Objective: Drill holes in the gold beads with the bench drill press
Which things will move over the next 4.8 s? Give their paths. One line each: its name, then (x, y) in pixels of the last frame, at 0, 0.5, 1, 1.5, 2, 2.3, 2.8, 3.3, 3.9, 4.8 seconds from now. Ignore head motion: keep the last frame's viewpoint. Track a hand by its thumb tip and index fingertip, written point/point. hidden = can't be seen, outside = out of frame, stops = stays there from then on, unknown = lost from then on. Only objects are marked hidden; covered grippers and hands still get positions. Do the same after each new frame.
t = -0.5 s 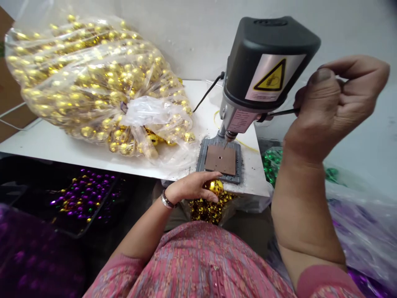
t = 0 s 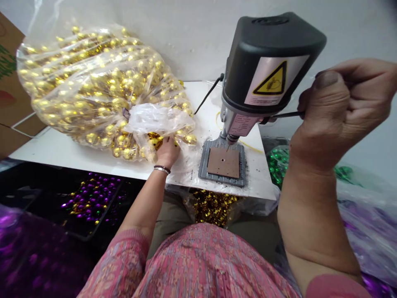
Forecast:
gold bead: hidden (191, 164) (212, 157) (219, 153) (224, 155) (225, 155) (225, 156) (226, 156) (219, 199) hidden
drill press feed lever with red grip: (298, 113) (296, 101) (295, 91) (289, 97) (304, 95) (293, 127) (281, 136) (276, 136) (298, 109) (298, 109)
left hand: (176, 146)/(174, 136) (186, 161)/(194, 156) (216, 159)/(213, 154) (224, 158)/(221, 149) (228, 163)/(225, 149) (228, 163)/(226, 150) (228, 163)/(227, 150) (229, 164)/(227, 150) (207, 179)/(210, 169) (190, 157)/(188, 149)

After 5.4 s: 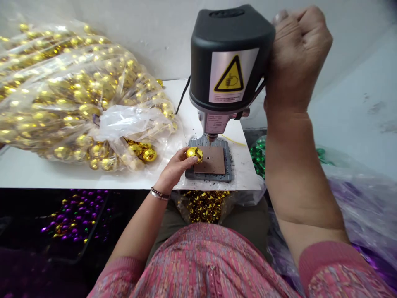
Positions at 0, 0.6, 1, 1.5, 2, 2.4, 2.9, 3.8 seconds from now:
gold bead: (194, 155) (203, 154) (208, 153) (209, 154) (210, 153) (208, 154) hidden hidden
gold bead: (149, 155) (149, 155) (149, 155) (149, 155) (149, 155) (149, 155) (149, 155) (183, 159)
drill press feed lever with red grip: (262, 85) (257, 91) (264, 91) (253, 126) (248, 130) (260, 115) (258, 113) hidden
right hand: (276, 12)/(281, 34) (277, 8)/(282, 37) (282, 23)/(276, 42) (257, 132)/(258, 117) (253, 140)/(252, 134) (287, 92)/(273, 90) (293, 73)/(273, 76) unknown

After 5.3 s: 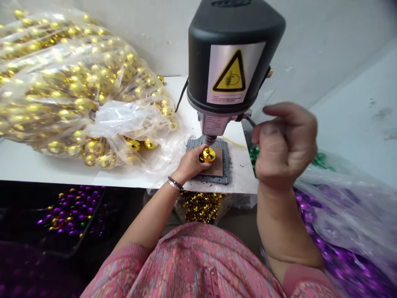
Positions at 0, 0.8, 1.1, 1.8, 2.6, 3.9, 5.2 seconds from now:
gold bead: (150, 144) (150, 144) (150, 144) (159, 152) (175, 167) (209, 154) (208, 155)
drill press feed lever with red grip: (255, 125) (248, 132) (258, 126) (262, 114) (269, 99) (258, 95) (250, 134)
left hand: (208, 164)/(209, 148) (209, 165)/(210, 149) (208, 165)/(209, 148) (150, 150)/(155, 139) (176, 167)/(182, 164) (206, 162)/(208, 147) (210, 165)/(212, 153)
right hand: (268, 124)/(265, 105) (250, 144)/(249, 137) (283, 109)/(276, 98) (295, 70)/(277, 69) (297, 29)/(283, 52) (291, 4)/(285, 32) (265, 139)/(257, 139)

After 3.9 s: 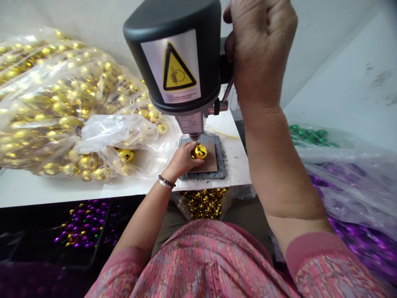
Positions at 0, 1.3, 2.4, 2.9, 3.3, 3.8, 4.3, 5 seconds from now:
drill press feed lever with red grip: (230, 85) (224, 128) (233, 107) (231, 109) (228, 111) (225, 113) stops
clear plastic bag of gold beads: (68, 112) (68, 112) (68, 112) (63, 114) (53, 118) (54, 115) stops
left hand: (200, 160)/(199, 144) (204, 162)/(204, 150) (135, 168)/(126, 160) (72, 150)/(86, 146) (116, 164)/(113, 156) (155, 165)/(144, 157) (160, 171)/(154, 157) (167, 170)/(162, 161)
right hand: outside/(238, 14) (236, 132)/(232, 131) (251, 63)/(239, 76) unknown

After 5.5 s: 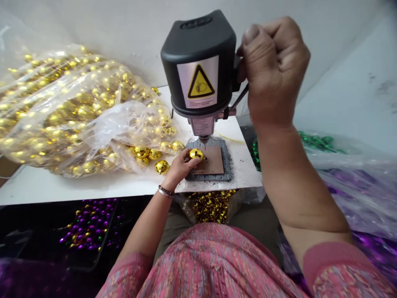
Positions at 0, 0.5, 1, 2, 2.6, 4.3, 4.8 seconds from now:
gold bead: (196, 155) (202, 155) (207, 155) (208, 155) (207, 156) hidden hidden
gold bead: (162, 167) (162, 167) (162, 167) (162, 167) (162, 167) (201, 153) (205, 155)
drill press feed lever with red grip: (245, 91) (240, 90) (246, 84) (234, 130) (239, 110) (244, 107) (240, 93)
right hand: (244, 26)/(248, 54) (244, 14)/(248, 43) (248, 20)/(235, 43) (243, 128)/(236, 134) (262, 66)/(251, 88) (250, 57)/(245, 82) (238, 13)/(251, 41)

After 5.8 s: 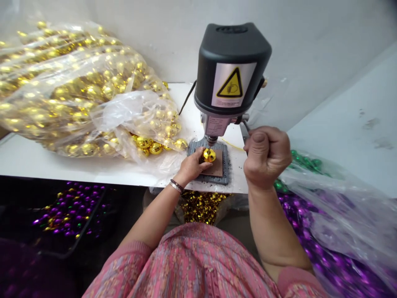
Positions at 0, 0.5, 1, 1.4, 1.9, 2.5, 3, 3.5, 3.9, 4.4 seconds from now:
gold bead: (209, 156) (208, 156) (203, 209) hidden hidden hidden hidden hidden hidden hidden
gold bead: (181, 145) (181, 145) (181, 145) (181, 143) (174, 154) (192, 155) (201, 153) (207, 156) stops
drill press feed lever with red grip: (249, 132) (249, 134) (258, 115) (258, 115) (257, 116) (259, 115) (261, 114) (261, 114) (260, 117) (250, 127)
left hand: (210, 164)/(207, 149) (210, 164)/(207, 149) (198, 185)/(198, 171) (177, 147)/(181, 141) (178, 159)/(172, 148) (187, 147)/(194, 152) (203, 159)/(198, 147) (207, 163)/(207, 147) (211, 160)/(209, 148) (212, 162)/(208, 148)
right hand: (253, 136)/(246, 136) (264, 135)/(251, 138) (283, 75)/(265, 91) (282, 79)/(262, 95) (281, 87)/(261, 99) (286, 83)/(258, 97) (286, 80)/(255, 94) (289, 79)/(256, 94) (282, 88)/(256, 100) (254, 132)/(247, 135)

